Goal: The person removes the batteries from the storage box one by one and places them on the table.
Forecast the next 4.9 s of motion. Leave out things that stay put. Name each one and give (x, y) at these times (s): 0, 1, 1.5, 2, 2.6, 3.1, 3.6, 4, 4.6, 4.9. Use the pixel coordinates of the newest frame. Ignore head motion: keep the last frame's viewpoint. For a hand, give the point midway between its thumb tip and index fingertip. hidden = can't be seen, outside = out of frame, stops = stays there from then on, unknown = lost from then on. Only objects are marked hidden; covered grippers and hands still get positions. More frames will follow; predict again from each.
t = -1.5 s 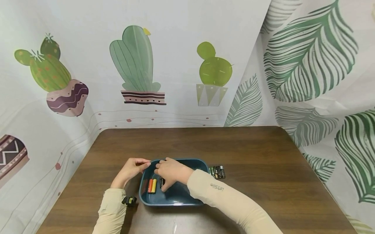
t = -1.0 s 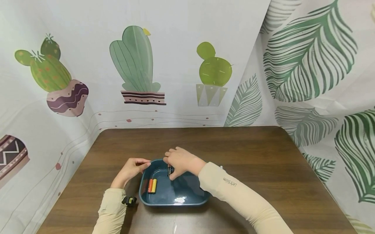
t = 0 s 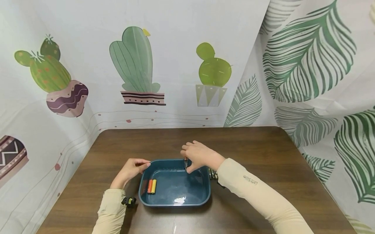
black battery: (186, 164) (209, 159) (221, 163) (226, 170) stops
right hand: (187, 166) (211, 162) (224, 165) (229, 171) (229, 173) (229, 173) (229, 174) (228, 174) (218, 162) (207, 160)

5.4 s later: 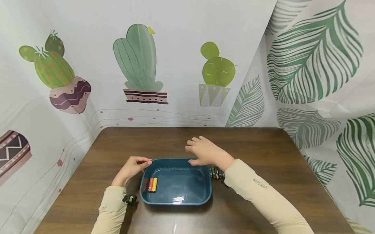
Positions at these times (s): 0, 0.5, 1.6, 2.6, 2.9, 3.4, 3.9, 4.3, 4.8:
yellow battery: (155, 185) (155, 185) (155, 185) (155, 185) (156, 185) (158, 185) (163, 178) (168, 170) (179, 165)
right hand: (189, 158) (170, 163) (156, 182) (153, 186) (155, 186) (156, 187) (161, 181) (167, 173) (179, 167)

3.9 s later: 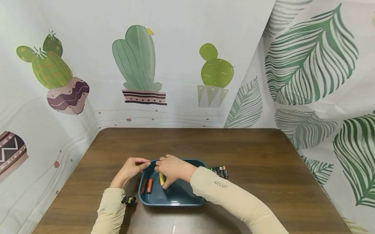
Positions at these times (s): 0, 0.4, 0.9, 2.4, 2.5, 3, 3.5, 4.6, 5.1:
yellow battery: (162, 179) (167, 171) (178, 166) (209, 158) (211, 159) (221, 161) (227, 165) (228, 171) (228, 172)
right hand: (160, 182) (166, 174) (178, 168) (210, 162) (212, 161) (222, 164) (229, 167) (229, 173) (230, 174)

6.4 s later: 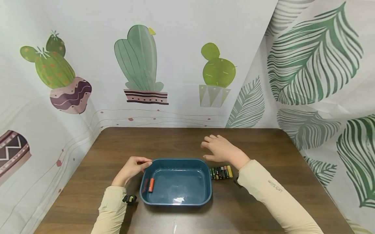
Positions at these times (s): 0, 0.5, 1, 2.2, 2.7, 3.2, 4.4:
right hand: (204, 154) (184, 154) (166, 164) (155, 185) (152, 187) (151, 186) (154, 185)

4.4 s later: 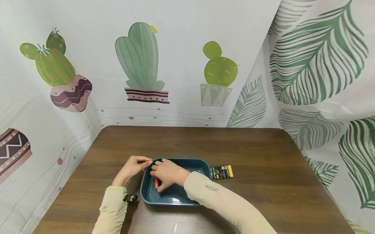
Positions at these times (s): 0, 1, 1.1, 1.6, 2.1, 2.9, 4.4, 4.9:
orange-red battery: (156, 183) (163, 179) (164, 176) (173, 168) (183, 162) (203, 159) (235, 170) (234, 171)
right hand: (155, 184) (162, 180) (163, 178) (173, 171) (184, 164) (205, 161) (237, 173) (236, 173)

